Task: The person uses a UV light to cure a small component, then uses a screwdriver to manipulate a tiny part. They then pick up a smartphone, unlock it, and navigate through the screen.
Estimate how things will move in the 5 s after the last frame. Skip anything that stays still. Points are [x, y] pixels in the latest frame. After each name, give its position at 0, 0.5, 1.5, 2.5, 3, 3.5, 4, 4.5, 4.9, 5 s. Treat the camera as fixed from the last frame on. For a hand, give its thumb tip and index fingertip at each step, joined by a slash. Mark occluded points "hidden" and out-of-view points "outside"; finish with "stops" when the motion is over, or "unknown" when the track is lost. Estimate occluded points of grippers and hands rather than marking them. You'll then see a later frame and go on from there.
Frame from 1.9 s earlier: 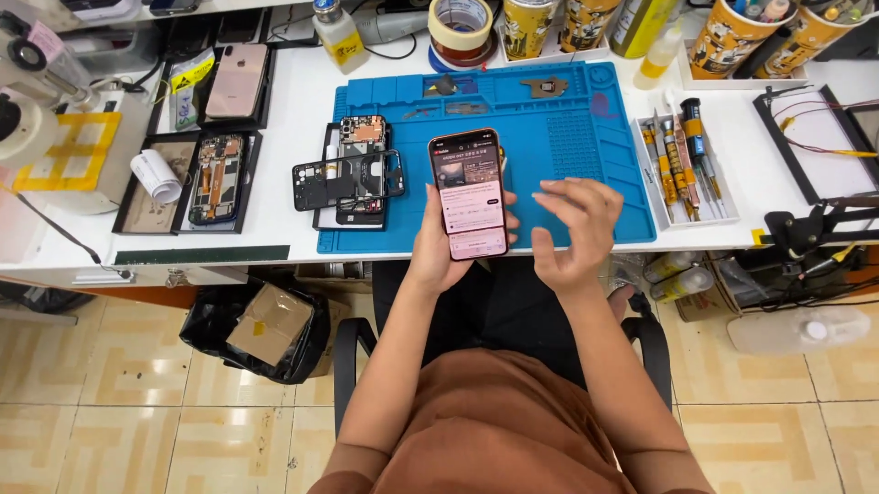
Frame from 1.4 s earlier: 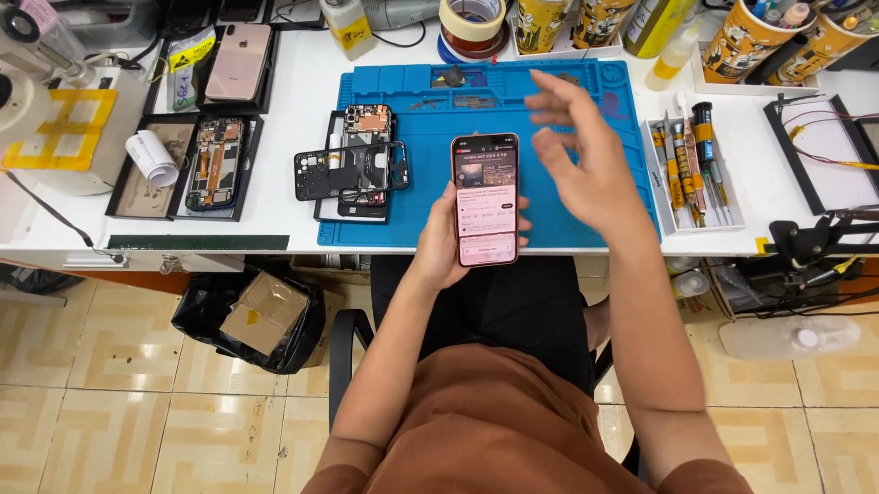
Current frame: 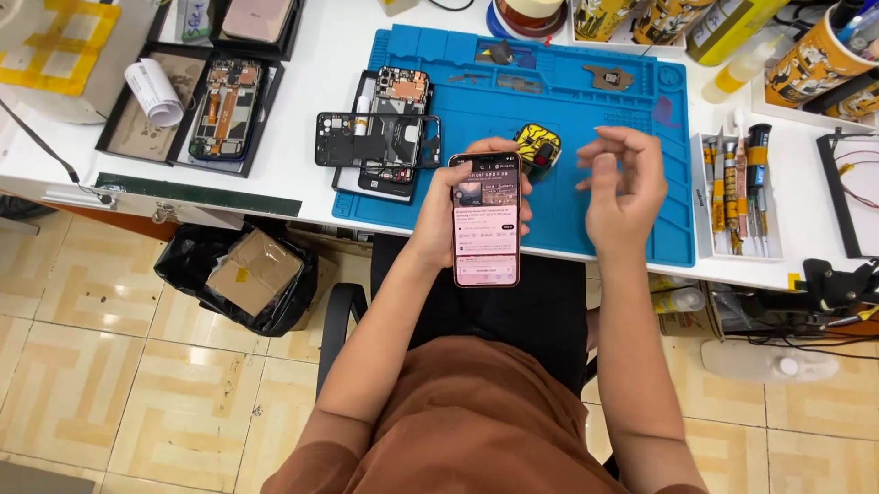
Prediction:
right hand: [612, 148]/[602, 128] [518, 286]/[496, 192] [498, 259]/[494, 184] [517, 254]/[511, 188] [480, 339]/[468, 276] [490, 341]/[484, 279] [471, 330]/[468, 277] [519, 302]/[522, 250] [494, 308]/[494, 255] [495, 312]/[495, 259]

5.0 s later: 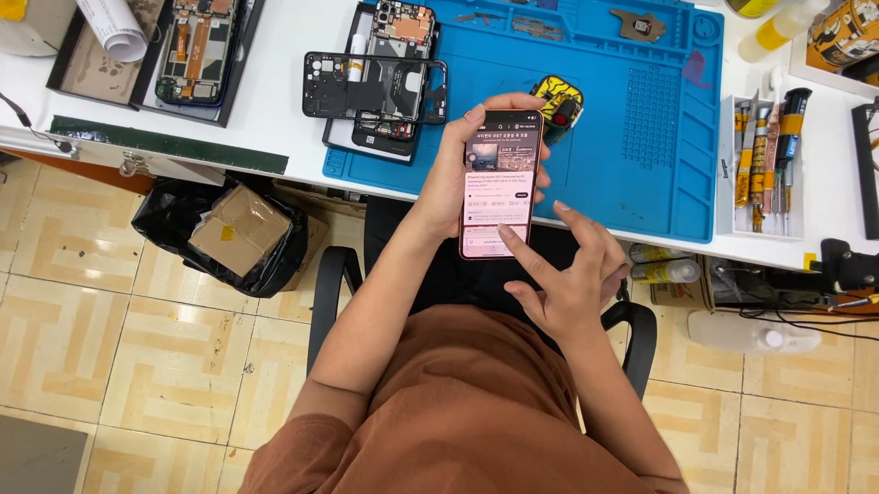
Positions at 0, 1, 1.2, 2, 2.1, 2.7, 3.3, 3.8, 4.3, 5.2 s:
left hand: [481, 106]/[541, 99] [459, 90]/[538, 108] [457, 91]/[540, 110] [448, 92]/[537, 107] [446, 89]/[537, 108] [437, 91]/[537, 107] [429, 92]/[532, 122] [423, 89]/[536, 104] [427, 92]/[540, 104] [430, 88]/[544, 99]
right hand: [501, 288]/[504, 230] [476, 239]/[478, 166] [484, 258]/[486, 186] [476, 221]/[491, 151] [474, 233]/[480, 163] [483, 217]/[491, 147] [473, 210]/[480, 139] [511, 289]/[502, 229] [526, 277]/[527, 211] [547, 284]/[542, 217]

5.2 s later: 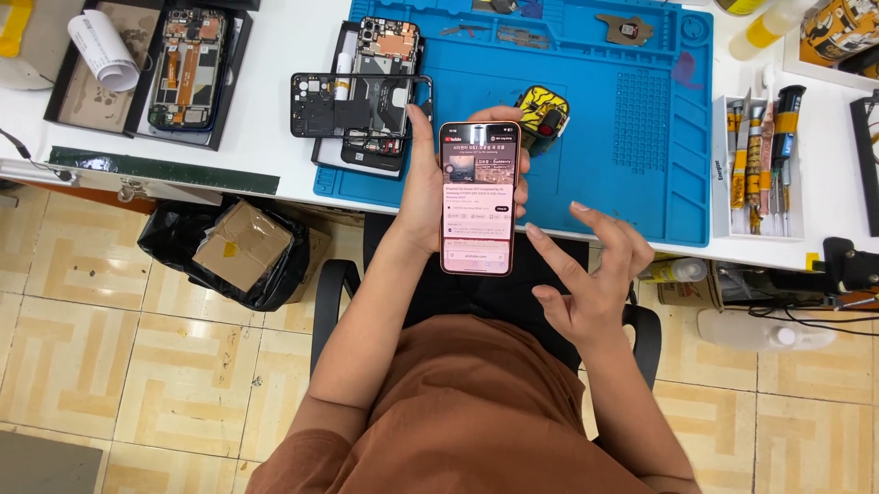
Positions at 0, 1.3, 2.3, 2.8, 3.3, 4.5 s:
left hand: [407, 108]/[524, 113] [426, 109]/[523, 115] stops
right hand: [533, 299]/[527, 230] [499, 331]/[491, 277] [495, 331]/[487, 282] [495, 334]/[487, 282] [493, 326]/[483, 279] [496, 283]/[493, 221]

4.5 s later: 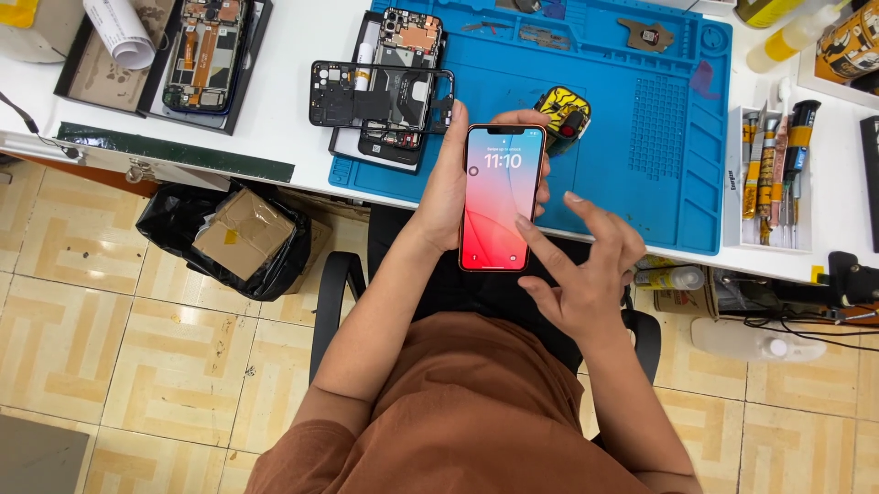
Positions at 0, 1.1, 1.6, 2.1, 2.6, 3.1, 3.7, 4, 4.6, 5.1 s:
smartphone with orange edges: [501, 198] [500, 196] [495, 194] [506, 151] outside outside outside outside outside outside
left hand: [458, 103]/[552, 119] [449, 99]/[544, 120] [428, 103]/[538, 109] [424, 12]/[559, 14] outside outside outside outside outside outside
right hand: [515, 282]/[515, 220] [479, 240]/[487, 180] [588, 172]/[651, 115] [675, 71]/[648, 74] outside outside outside outside outside outside

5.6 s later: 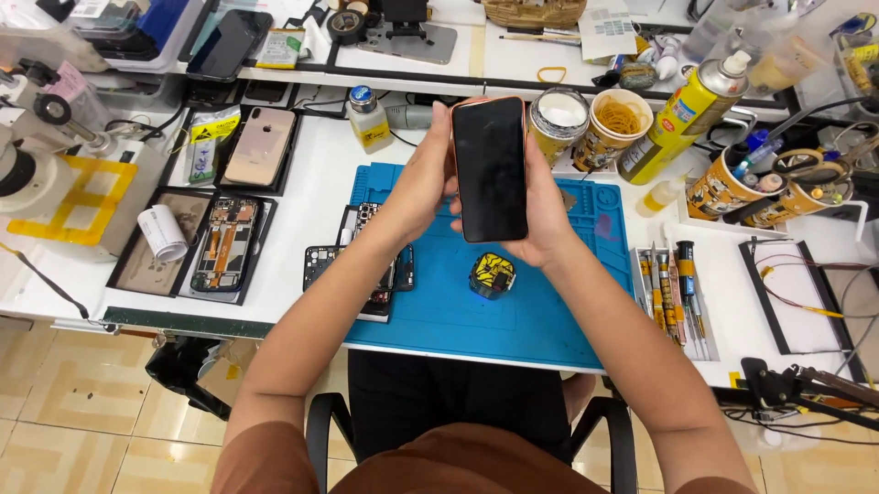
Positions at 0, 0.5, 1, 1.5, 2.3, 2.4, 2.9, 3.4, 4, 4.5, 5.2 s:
smartphone with orange edges: [490, 169] [460, 187] [457, 183] [457, 185] [444, 177] [444, 179] [439, 173] [435, 169] [440, 173] [451, 180] [442, 176]
left hand: [443, 113]/[475, 104] [422, 119]/[483, 143] [418, 136]/[467, 120] [416, 138]/[469, 124] [397, 128]/[452, 100] [397, 127]/[453, 101] [394, 125]/[444, 96] [390, 123]/[441, 92] [394, 124]/[448, 96] [410, 131]/[463, 109] [400, 128]/[448, 105]
right hand: [532, 135]/[453, 159] [533, 141]/[503, 126] [452, 232]/[450, 163] [456, 213]/[457, 149] [529, 172]/[513, 122] [534, 170]/[517, 120] [491, 229]/[461, 173] [480, 279]/[452, 223] [480, 259]/[461, 200] [471, 261]/[457, 202] [466, 258]/[450, 207]

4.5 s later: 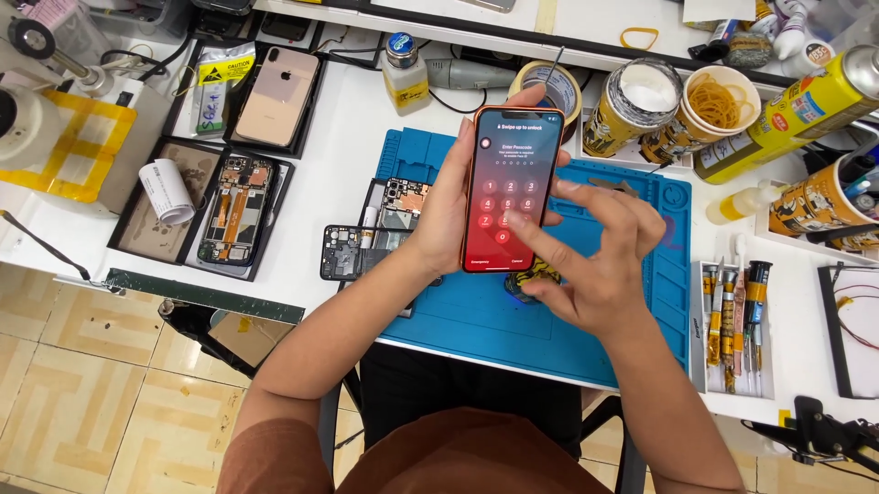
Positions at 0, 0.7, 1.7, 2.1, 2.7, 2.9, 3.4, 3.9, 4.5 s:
smartphone with orange edges: [511, 189] [498, 180] [497, 178] [500, 181] [503, 183] [505, 184] [520, 200] [526, 206] [526, 205]
left hand: [468, 122]/[538, 94] [454, 116]/[517, 84] [451, 112]/[514, 79] [455, 114]/[519, 83] [460, 117]/[525, 87] [464, 118]/[527, 86] [489, 132]/[553, 107] [500, 143]/[565, 122] [498, 141]/[562, 126]
right hand: [526, 296]/[514, 217] [519, 289]/[505, 222] [516, 287]/[507, 222] [512, 290]/[502, 220] [562, 273]/[550, 199] [644, 253]/[607, 224] [546, 245]/[547, 179] [517, 247]/[516, 189] [526, 234]/[529, 172]

